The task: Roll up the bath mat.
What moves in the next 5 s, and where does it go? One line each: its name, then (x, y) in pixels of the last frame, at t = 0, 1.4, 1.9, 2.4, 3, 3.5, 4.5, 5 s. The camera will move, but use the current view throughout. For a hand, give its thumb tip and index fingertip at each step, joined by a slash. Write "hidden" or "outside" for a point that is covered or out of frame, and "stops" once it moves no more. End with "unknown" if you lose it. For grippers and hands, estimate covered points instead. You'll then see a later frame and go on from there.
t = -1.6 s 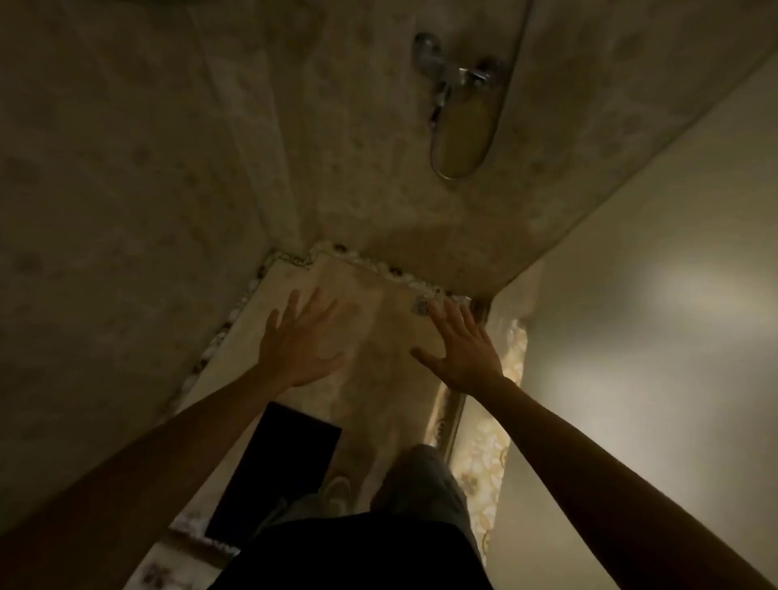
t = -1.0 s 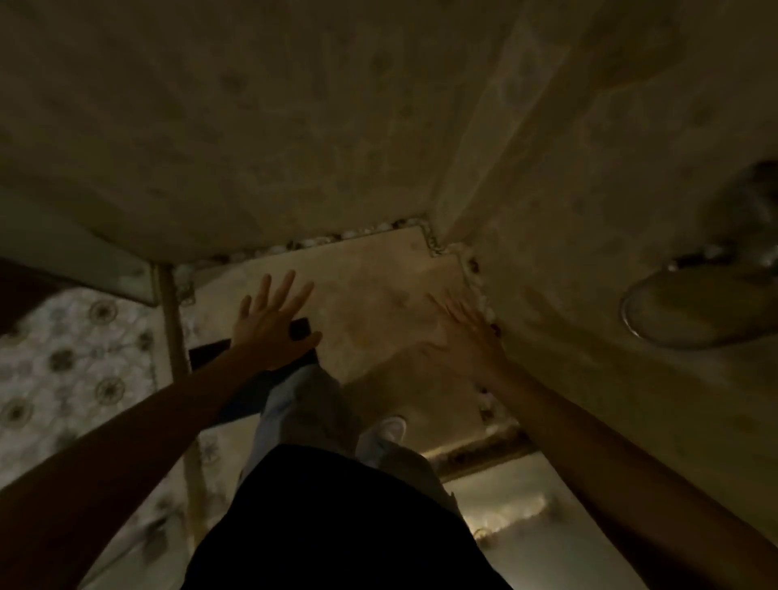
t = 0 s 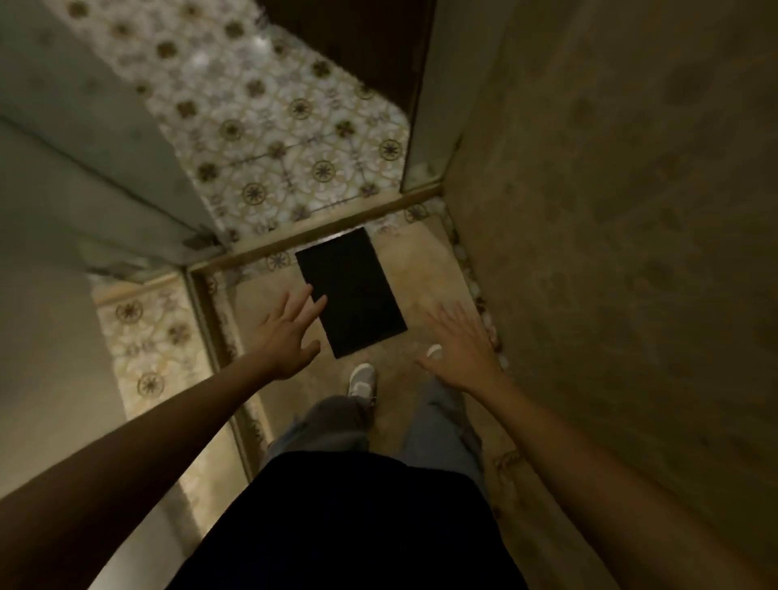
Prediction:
black rubber bath mat: (351, 292) (351, 292) (350, 313) (353, 313) (353, 311) (355, 309) (353, 304) (351, 302)
left hand: (321, 342)/(321, 294) (358, 343)/(359, 317) (356, 347)/(354, 336) (352, 346)/(359, 328) (360, 344)/(363, 331) (360, 341)/(357, 331) (358, 330)/(360, 318) (357, 321)/(359, 312)
right hand: (415, 353)/(425, 305) (390, 335)/(371, 319) (390, 332)/(386, 326) (392, 322)/(387, 322) (395, 332)/(388, 322) (391, 327)/(385, 318) (386, 310)/(382, 307) (374, 318)/(372, 311)

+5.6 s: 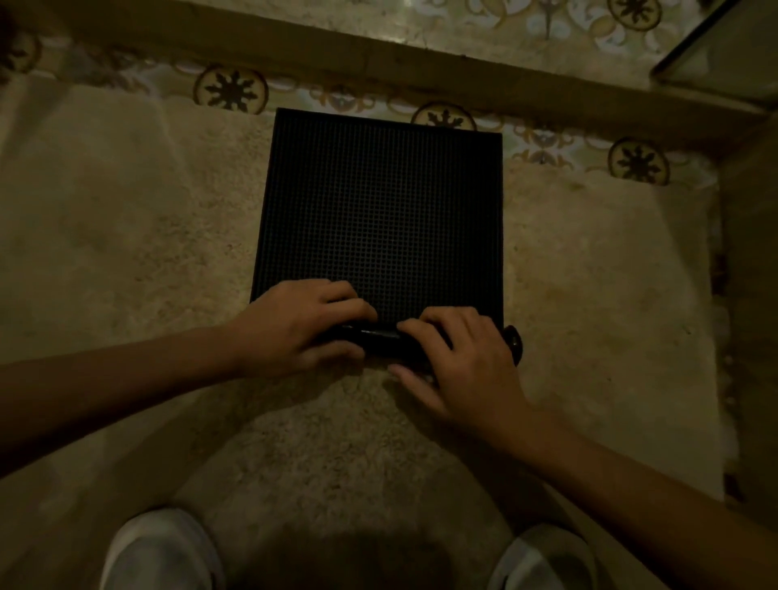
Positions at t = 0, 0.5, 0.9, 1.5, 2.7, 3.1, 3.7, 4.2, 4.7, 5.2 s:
black rubber bath mat: (383, 241) (383, 228) (384, 219) (385, 197) (390, 163) (389, 154) (395, 131) (395, 121) (396, 130) (392, 150)
left hand: (366, 348)/(375, 315) (364, 331)/(351, 277) (366, 296)/(348, 268) (374, 224)/(352, 226) (388, 132)/(370, 155) (369, 150)/(353, 143) (398, 139)/(376, 105) (383, 161)/(384, 91) (370, 159)/(384, 91) (372, 173)/(375, 124)
right hand: (400, 356)/(412, 322) (407, 295)/(411, 278) (406, 269)/(420, 270) (414, 227)/(426, 230) (415, 155)/(429, 158) (416, 117)/(428, 135) (419, 100)/(425, 108) (407, 167)/(412, 102) (420, 168)/(412, 104) (409, 184)/(416, 132)

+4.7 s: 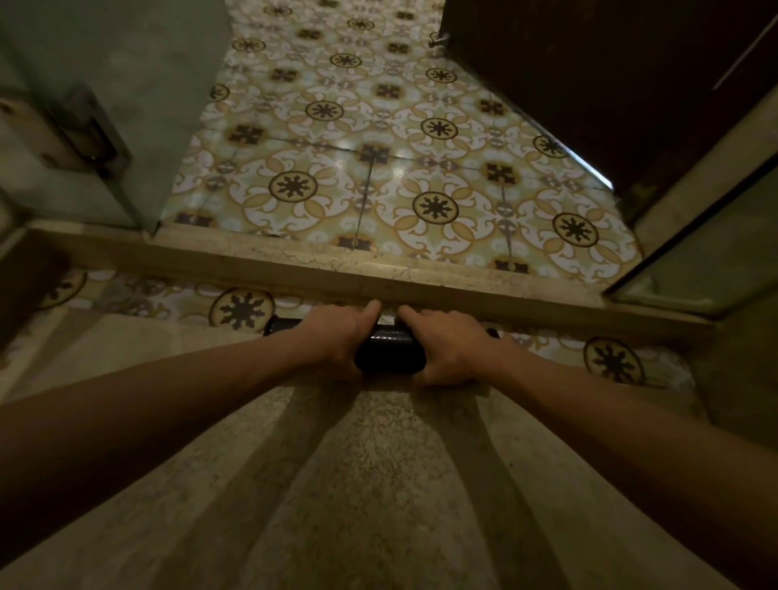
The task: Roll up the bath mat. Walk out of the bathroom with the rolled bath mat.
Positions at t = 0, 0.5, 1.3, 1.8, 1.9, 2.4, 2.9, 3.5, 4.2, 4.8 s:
black rubber bath mat: (387, 348) (382, 367) (354, 349) hidden hidden hidden hidden hidden outside outside
left hand: (363, 374)/(375, 317) (364, 389)/(367, 344) (255, 402)/(310, 280) unknown
right hand: (409, 381)/(400, 324) (399, 398)/(404, 350) (443, 454)/(431, 326) unknown

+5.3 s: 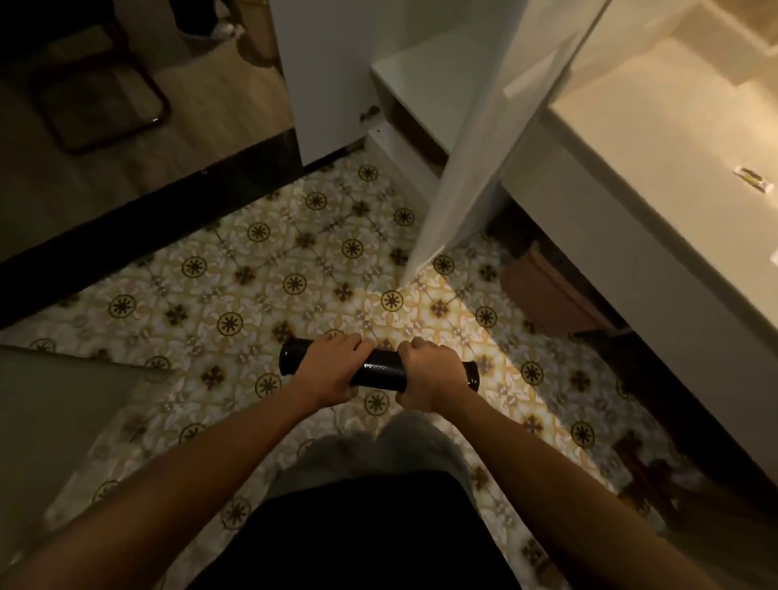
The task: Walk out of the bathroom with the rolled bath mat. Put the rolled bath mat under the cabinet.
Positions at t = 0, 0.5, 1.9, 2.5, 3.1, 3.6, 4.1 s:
black rubber bath mat: (381, 369) (342, 201) (383, 157) (405, 145) stops
left hand: (355, 390)/(365, 353) (317, 208)/(332, 187) (371, 156)/(387, 149) (393, 145)/(408, 137) (388, 138)/(405, 131) (387, 137)/(404, 124) (387, 144)/(406, 129)
right hand: (397, 392)/(402, 354) (353, 221)/(361, 201) (382, 169)/(391, 162) (402, 157)/(411, 146) (410, 162)/(420, 145) (406, 160)/(418, 140) (400, 164)/(414, 140)

